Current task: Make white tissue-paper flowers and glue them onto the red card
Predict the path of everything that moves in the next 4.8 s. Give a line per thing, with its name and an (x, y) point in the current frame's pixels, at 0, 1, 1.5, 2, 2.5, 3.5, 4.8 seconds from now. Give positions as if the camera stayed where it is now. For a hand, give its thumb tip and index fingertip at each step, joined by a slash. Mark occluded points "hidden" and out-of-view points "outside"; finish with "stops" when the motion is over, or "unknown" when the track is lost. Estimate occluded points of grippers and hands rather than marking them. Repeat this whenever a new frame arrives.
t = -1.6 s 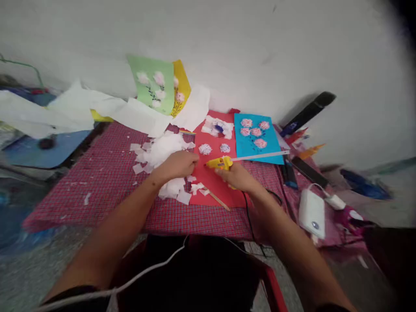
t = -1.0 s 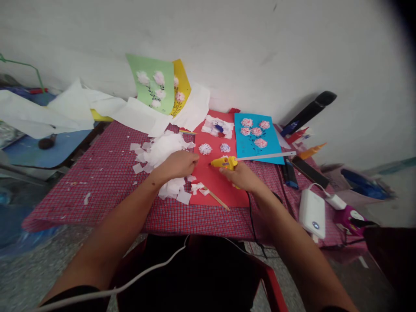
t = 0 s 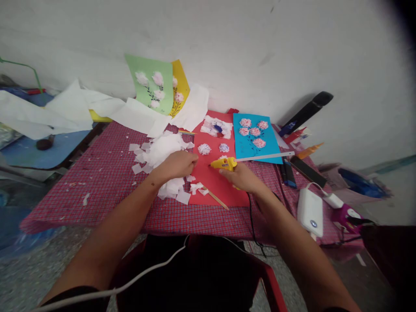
yellow hot glue gun: (226, 163) (225, 163) (229, 163) (225, 164) (223, 161) (235, 163) (276, 163)
right hand: (220, 171)/(219, 172) (219, 171)/(217, 171) (221, 169)/(226, 180) (218, 172)/(219, 175) (216, 170)/(220, 173) (228, 169)/(229, 174) (271, 171)/(272, 163)

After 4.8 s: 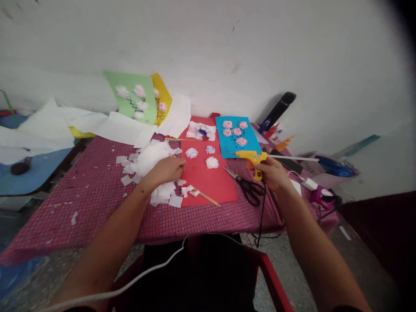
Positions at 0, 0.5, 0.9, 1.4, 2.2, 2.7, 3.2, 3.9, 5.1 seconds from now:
yellow hot glue gun: (254, 158) (251, 164) (245, 168) stops
thin wooden stick: (209, 198) (209, 198) (209, 198) (209, 198) (209, 198) (200, 191) (221, 185) (225, 158) (215, 152)
small white tissue piece: (194, 193) (194, 193) (194, 193) (194, 193) (194, 193) (194, 193) (197, 193) (200, 173) (195, 165)
left hand: (178, 169)/(181, 172) (178, 169)/(181, 172) (178, 169)/(180, 173) (178, 169)/(181, 173) (177, 169)/(181, 172) (185, 189)/(189, 183) (193, 191)/(193, 195) (195, 173)/(199, 175) (193, 168)/(196, 160)
right hand: (252, 165)/(252, 159) (249, 166)/(251, 166) (245, 177)/(244, 170) (246, 169)/(246, 168) (214, 186)/(213, 189) (204, 194)/(209, 197) (221, 181)/(217, 181) (221, 158)/(221, 159) (210, 153)/(210, 154)

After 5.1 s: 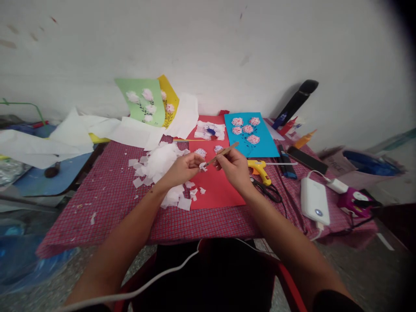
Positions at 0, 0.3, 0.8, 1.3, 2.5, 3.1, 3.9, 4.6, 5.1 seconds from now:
thin wooden stick: (223, 153) (215, 150) (205, 149) (215, 147) (217, 156) (209, 161) (207, 163) (201, 146) (203, 151)
small white tissue piece: (203, 166) (201, 164) (201, 160) (201, 157) (201, 164) hidden hidden hidden hidden
left hand: (201, 170)/(204, 162) (200, 167)/(204, 160) (199, 168)/(204, 165) (199, 169)/(206, 153) (199, 166)/(209, 159) (201, 168)/(209, 159) (198, 168)/(204, 154) (201, 168)/(205, 158) (203, 169)/(210, 157)
right hand: (218, 155)/(218, 156) (210, 154)/(210, 155) (204, 156)/(204, 159) (211, 151)/(212, 153) (211, 158)/(211, 161) (203, 165)/(202, 167) (202, 167)/(198, 167) (200, 152)/(201, 158) (202, 156)/(201, 161)

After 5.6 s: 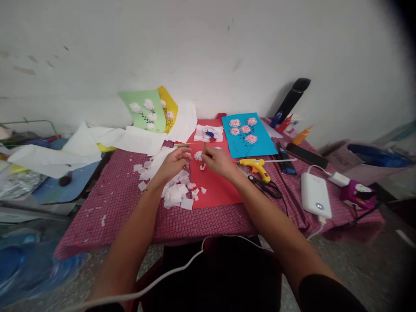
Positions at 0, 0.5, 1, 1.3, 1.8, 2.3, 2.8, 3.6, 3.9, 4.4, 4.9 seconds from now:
thin wooden stick: (205, 151) (211, 164) (215, 168) (217, 166) (222, 165) (222, 164) (222, 163) (224, 161) (224, 161) (216, 159) (209, 152)
small white tissue piece: (203, 191) (203, 191) (203, 191) (205, 190) (202, 168) stops
left hand: (185, 163)/(191, 151) (190, 185)/(193, 184) (194, 191)/(199, 186) (200, 190)/(205, 192) (203, 172)/(198, 178) (203, 172)/(200, 177) (203, 172)/(199, 176) (203, 172)/(199, 176) (203, 175)/(200, 173) (203, 173)/(204, 168) (205, 169)/(209, 168)
right hand: (203, 156)/(205, 162) (208, 165)/(211, 170) (212, 167)/(216, 173) (214, 166)/(219, 172) (219, 166)/(217, 170) (218, 164)/(216, 165) (219, 163)/(216, 165) (220, 162)/(217, 163) (219, 162)/(217, 163) (213, 161)/(212, 165) (206, 156)/(208, 162)

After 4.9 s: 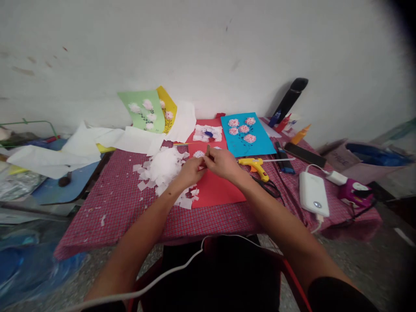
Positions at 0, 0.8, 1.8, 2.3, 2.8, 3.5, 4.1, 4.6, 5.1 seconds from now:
thin wooden stick: (208, 152) (211, 154) (215, 153) (214, 157) (216, 160) (219, 161) (218, 161) (218, 158) (213, 162)
small white tissue piece: hidden (191, 185) (191, 185) (191, 185) (191, 185) (190, 173) (193, 172) (197, 169) hidden
left hand: (204, 168)/(207, 167) (194, 168)/(202, 160) (192, 170)/(200, 168) (192, 171)/(199, 171) (192, 188)/(195, 185) (193, 170)/(194, 167) (193, 168)/(197, 166) (199, 171)/(204, 163) (204, 172)/(213, 168)
right hand: (205, 156)/(206, 161) (210, 156)/(211, 160) (213, 154)/(215, 159) (211, 158)/(212, 163) (212, 160)/(213, 165) (215, 161)/(215, 162) (216, 161)/(214, 163) (213, 159)/(211, 162) (211, 166)/(210, 170)

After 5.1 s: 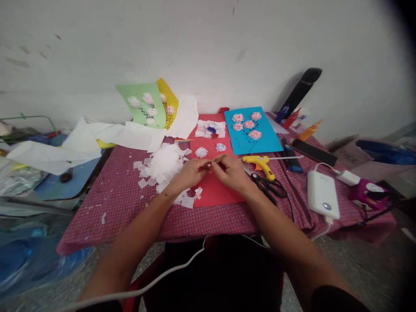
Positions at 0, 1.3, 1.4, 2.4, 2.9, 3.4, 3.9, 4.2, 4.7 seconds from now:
thin wooden stick: (216, 159) (214, 159) (214, 159) (221, 157) (220, 158) (221, 157) (225, 157) (216, 169) (220, 163)
small white tissue piece: (199, 191) (199, 191) (199, 191) (199, 191) (199, 191) (199, 191) (199, 191) (198, 191) (200, 178)
left hand: (207, 170)/(216, 166) (200, 171)/(205, 170) (201, 171)/(205, 172) (202, 172)/(208, 170) (204, 168)/(204, 169) (204, 168)/(204, 169) (195, 162)/(198, 162) (193, 190)/(193, 189) (195, 177)/(196, 180)
right hand: (214, 164)/(213, 168) (212, 162)/(211, 166) (212, 162)/(212, 167) (217, 158)/(218, 163) (216, 158)/(215, 162) (218, 158)/(218, 163) (221, 158)/(221, 162) (214, 166)/(216, 171) (217, 164)/(218, 168)

